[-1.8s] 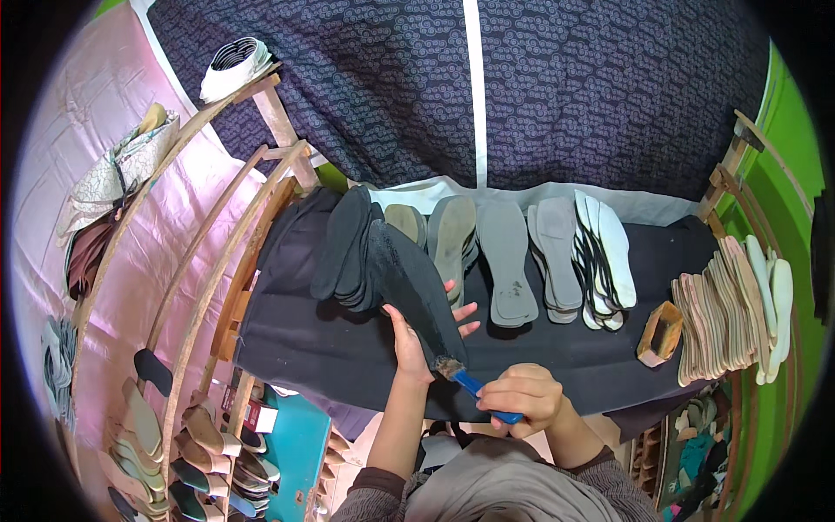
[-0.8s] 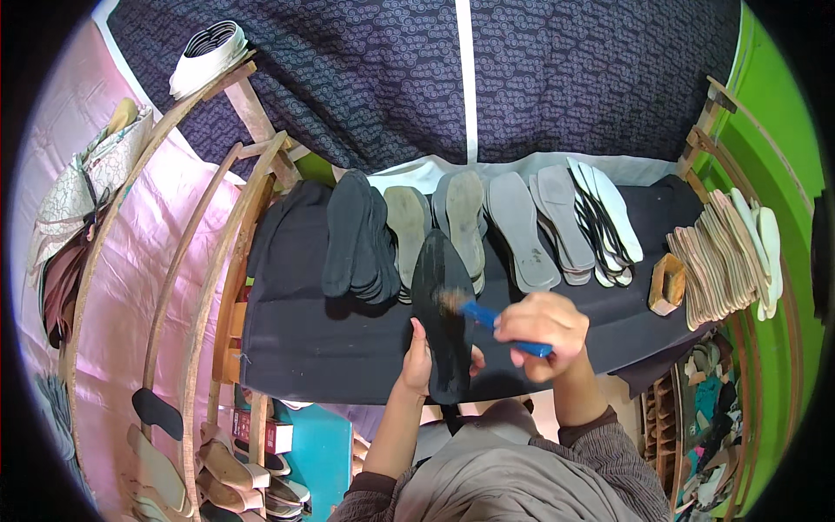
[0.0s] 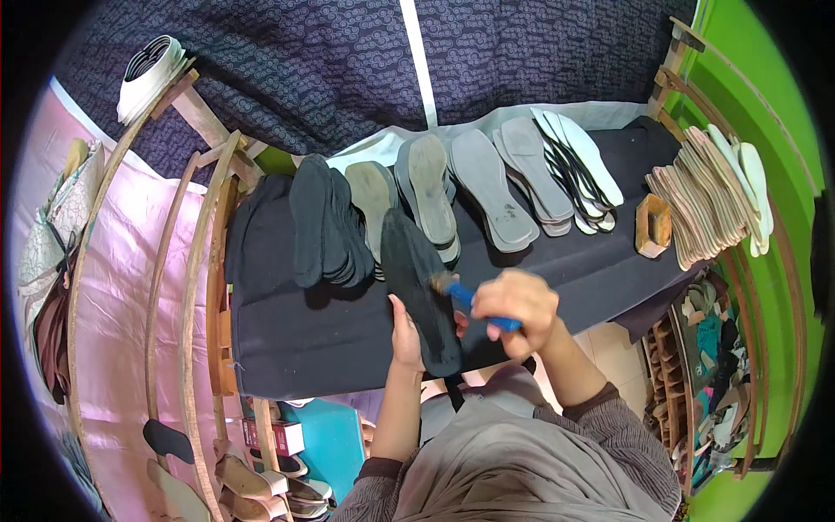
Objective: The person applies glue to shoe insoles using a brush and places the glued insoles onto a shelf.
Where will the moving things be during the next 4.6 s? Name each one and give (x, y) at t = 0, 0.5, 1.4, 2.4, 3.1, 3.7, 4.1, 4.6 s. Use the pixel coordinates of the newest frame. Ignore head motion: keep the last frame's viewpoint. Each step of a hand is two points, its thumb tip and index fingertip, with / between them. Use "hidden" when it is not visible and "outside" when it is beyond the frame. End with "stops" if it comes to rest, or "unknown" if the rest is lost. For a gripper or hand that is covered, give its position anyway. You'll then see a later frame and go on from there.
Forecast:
blue-handled glue brush: (475, 303) (458, 316) (455, 320) (466, 296) (459, 315) (455, 290) (439, 281) (432, 353)
black insole: (419, 288) (399, 294) (410, 294) (423, 292) (443, 299) (429, 297) (405, 296) (378, 302)
left hand: (386, 294)/(454, 279) (366, 301)/(420, 272) (371, 302)/(420, 267) (391, 300)/(455, 287) (404, 302)/(461, 296) (392, 303)/(454, 295) (372, 308)/(432, 289) (348, 312)/(384, 273)
right hand: (485, 323)/(478, 308) (471, 338)/(462, 325) (471, 358)/(465, 340) (479, 317)/(480, 301) (475, 348)/(475, 331) (468, 317)/(465, 306) (456, 310)/(449, 296) (455, 378)/(442, 367)

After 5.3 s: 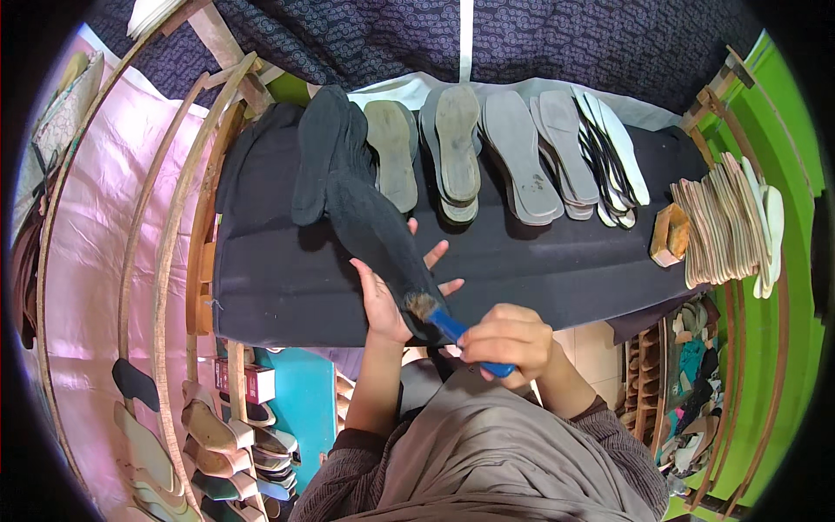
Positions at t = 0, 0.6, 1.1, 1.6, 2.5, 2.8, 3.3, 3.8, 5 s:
blue-handled glue brush: (458, 334) (496, 274) (488, 321) (505, 281) (478, 308) (477, 298) (468, 328) (484, 347) (665, 268)
black insole: (389, 253) (426, 251) (415, 248) (433, 256) (436, 245) (435, 246) (415, 244) (396, 246) (540, 234)
left hand: (352, 257)/(400, 219) (388, 260)/(450, 240) (371, 259)/(430, 228) (391, 260)/(457, 257) (399, 250)/(468, 246) (392, 250)/(454, 237) (378, 248)/(434, 228) (355, 252)/(402, 217) (478, 236)/(534, 226)
right hand: (478, 361)/(469, 348) (509, 307)/(505, 291) (499, 345)/(492, 332) (519, 303)/(513, 285) (494, 341)/(481, 321) (492, 317)/(483, 300) (497, 350)/(477, 344) (505, 367)/(491, 359) (673, 288)/(672, 280)

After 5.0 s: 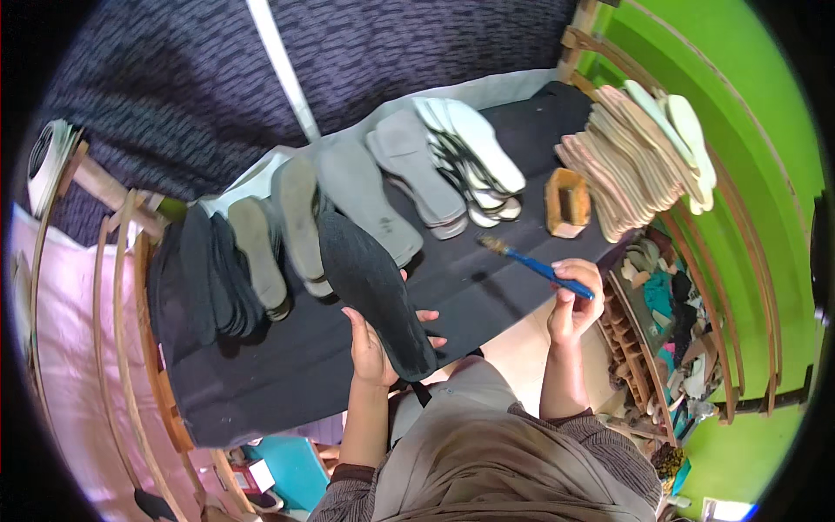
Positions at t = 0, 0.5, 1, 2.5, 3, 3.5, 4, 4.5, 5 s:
blue-handled glue brush: (536, 268) (576, 220) stops
black insole: (377, 294) (487, 254) (448, 271) (138, 475) stops
black insole: (197, 274) (197, 274) (197, 274) (197, 274) (197, 274) (197, 274) (200, 260) (244, 241) (511, 227)
left hand: (341, 306)/(394, 273) (444, 261)/(493, 243) (422, 288)/(447, 252) (164, 486)/(155, 480) (174, 503)/(152, 500) (210, 460)/(201, 454) (215, 288)/(191, 292) (261, 268)/(218, 272) (518, 276)/(490, 254)
right hand: (560, 281)/(560, 270) (582, 230)/(579, 215) (535, 320)/(540, 266) (164, 476)/(140, 446) (177, 490)/(148, 454) (227, 433)/(209, 411) (433, 332)/(424, 315) (508, 296)/(500, 276) (525, 257)/(521, 230)

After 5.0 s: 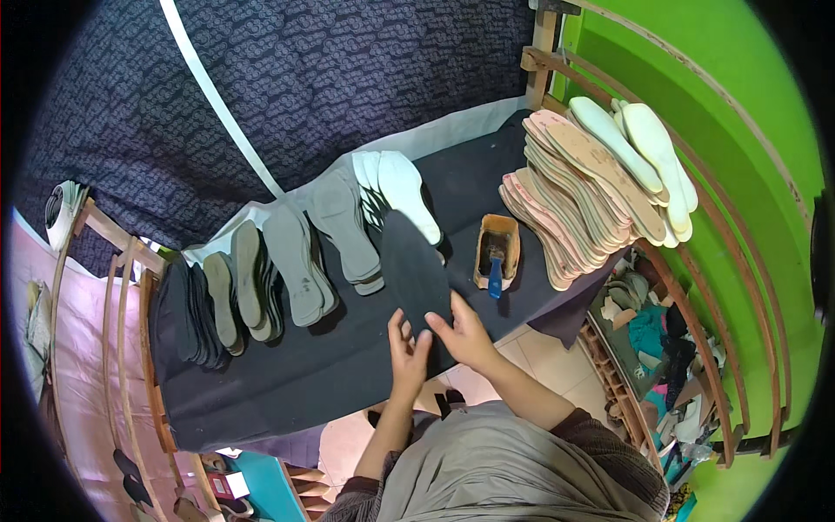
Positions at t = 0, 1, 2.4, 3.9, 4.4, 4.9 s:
blue-handled glue brush: (494, 271) (513, 277) (422, 258) (426, 277) (404, 263) (412, 303)
black insole: (417, 284) (423, 310) (424, 315) (414, 316) stops
left hand: (429, 333)/(404, 310) (406, 325)/(439, 307) (407, 329)/(414, 305) (399, 334)/(403, 305) stops
right hand: (428, 316)/(429, 287) (513, 297)/(509, 281) (433, 278)/(423, 272) (425, 286)/(425, 274) (409, 280)/(405, 265) (414, 314)/(410, 303)

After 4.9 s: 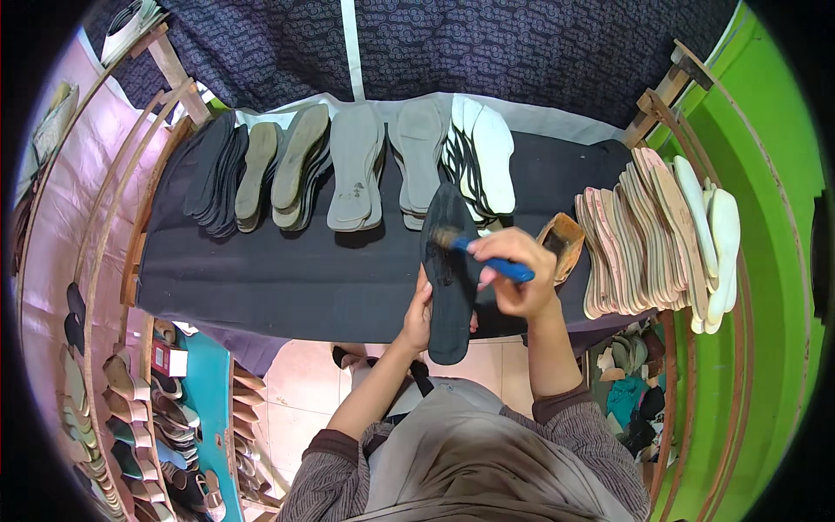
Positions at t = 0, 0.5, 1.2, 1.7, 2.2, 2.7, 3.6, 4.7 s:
blue-handled glue brush: (483, 256) (469, 261) (455, 286) (490, 246) (483, 301) (491, 291) (500, 240) (498, 249)
left hand: (430, 284)/(440, 257) (429, 283)/(441, 256) (399, 278)/(442, 265) (414, 278)/(467, 278) (407, 273)/(455, 268) (407, 274)/(457, 276) (416, 274)/(452, 264) (423, 282)/(445, 261)
right hand: (477, 268)/(478, 255) (469, 279)/(472, 268) (456, 318)/(453, 303) (484, 273)/(489, 265) (478, 310)/(483, 300) (490, 303)/(493, 291) (500, 260)/(501, 246) (491, 259)/(495, 246)

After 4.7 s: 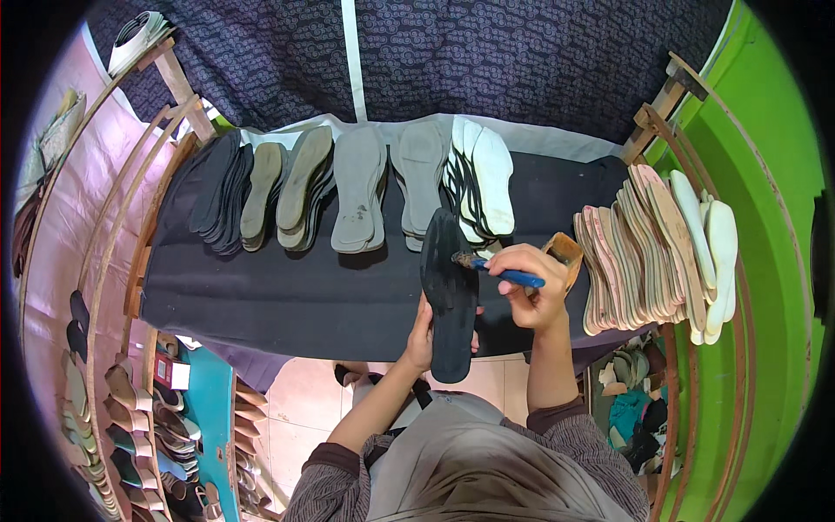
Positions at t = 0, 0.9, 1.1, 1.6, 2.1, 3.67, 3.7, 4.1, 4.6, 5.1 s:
blue-handled glue brush: (497, 270) (482, 245) (489, 280) (484, 322) (472, 325) (438, 332) (440, 338) (446, 333) (457, 303) (458, 299)
black insole: (449, 295) (450, 290) (447, 292) (434, 287) (429, 289) (414, 263) stops
left hand: (425, 301)/(447, 281) (427, 300)/(449, 281) (424, 301)/(448, 283) (411, 296)/(443, 280) (407, 302)/(447, 290) (400, 278)/(444, 273) (399, 277)/(441, 270) (396, 279)/(434, 266) (390, 280)/(423, 264) (393, 281)/(428, 269)
right hand: (490, 279)/(495, 267) (482, 265)/(483, 258) (485, 291)/(489, 281) (478, 332)/(483, 323) (470, 344)/(474, 335) (438, 362)/(434, 345) (439, 365)/(435, 349) (445, 357)/(445, 347) (455, 327)/(454, 319) (456, 321)/(457, 312)

